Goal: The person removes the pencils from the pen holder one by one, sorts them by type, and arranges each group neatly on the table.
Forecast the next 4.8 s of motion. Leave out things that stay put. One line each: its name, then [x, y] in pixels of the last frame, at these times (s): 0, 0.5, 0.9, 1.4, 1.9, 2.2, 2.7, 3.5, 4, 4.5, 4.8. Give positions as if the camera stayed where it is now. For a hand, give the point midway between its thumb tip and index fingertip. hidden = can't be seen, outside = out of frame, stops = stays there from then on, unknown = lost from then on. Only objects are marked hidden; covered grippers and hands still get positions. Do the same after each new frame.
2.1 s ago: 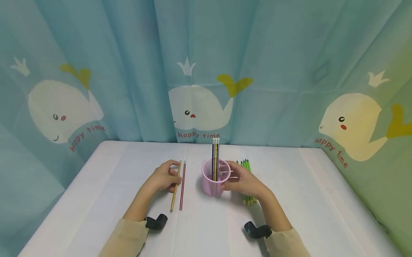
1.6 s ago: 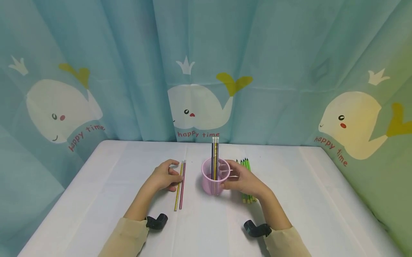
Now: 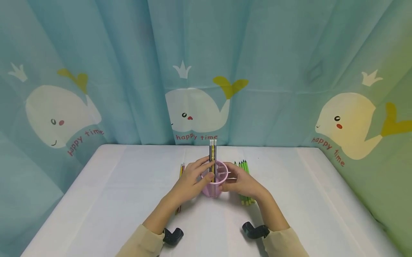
black striped pencil: [210, 164] [207, 164] [205, 163] [203, 158] [196, 150] [192, 148] [184, 150] [178, 152] [174, 154] [174, 163] [176, 167]
left hand: [214, 169] [212, 168] [210, 165] [207, 160] [199, 153] [194, 150] [185, 146] [173, 140] [169, 142] [172, 149] [175, 155]

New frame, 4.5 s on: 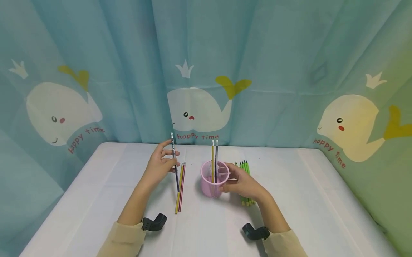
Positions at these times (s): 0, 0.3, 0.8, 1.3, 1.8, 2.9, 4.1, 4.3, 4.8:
black striped pencil: [175, 163] [178, 167] [175, 179] [173, 182] [173, 185] [174, 187] [176, 191] stops
left hand: [173, 149] [176, 154] [176, 163] [174, 168] [175, 171] [178, 172] [195, 164] [205, 167] [217, 167]

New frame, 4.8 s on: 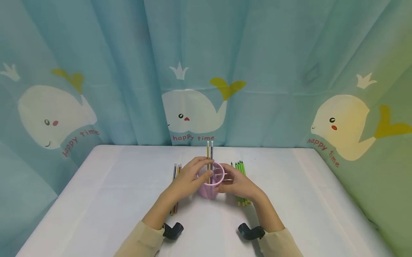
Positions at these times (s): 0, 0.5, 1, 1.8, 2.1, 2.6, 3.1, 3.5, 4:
yellow pencil: [209, 166] [207, 165] [203, 162] [188, 151] [182, 153] [176, 156] [169, 154] [166, 159] [165, 170]
left hand: [213, 168] [210, 167] [206, 161] [189, 147] [186, 147] [177, 142] [171, 144] [168, 147] [169, 155]

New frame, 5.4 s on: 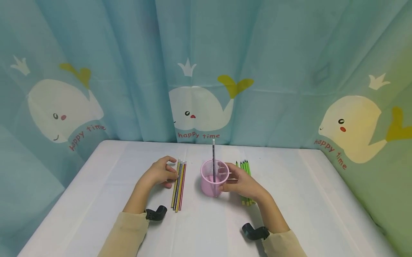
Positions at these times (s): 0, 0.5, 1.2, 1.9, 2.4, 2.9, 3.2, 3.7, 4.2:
dark blue striped pencil: [214, 165] [214, 165] [214, 165] [210, 165] [206, 157] [195, 148] [190, 146] [188, 148] [181, 146]
left hand: [176, 169] [184, 158] [217, 166] [213, 162] [207, 153] [195, 144] [190, 141] [187, 139] [174, 133]

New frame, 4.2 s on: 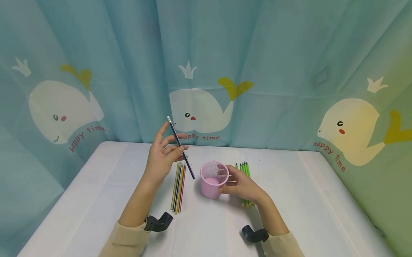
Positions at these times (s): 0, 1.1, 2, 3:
dark blue striped pencil: [181, 148] [177, 153] [171, 160] [169, 175]
left hand: [175, 135] [175, 142] [172, 150] [172, 165]

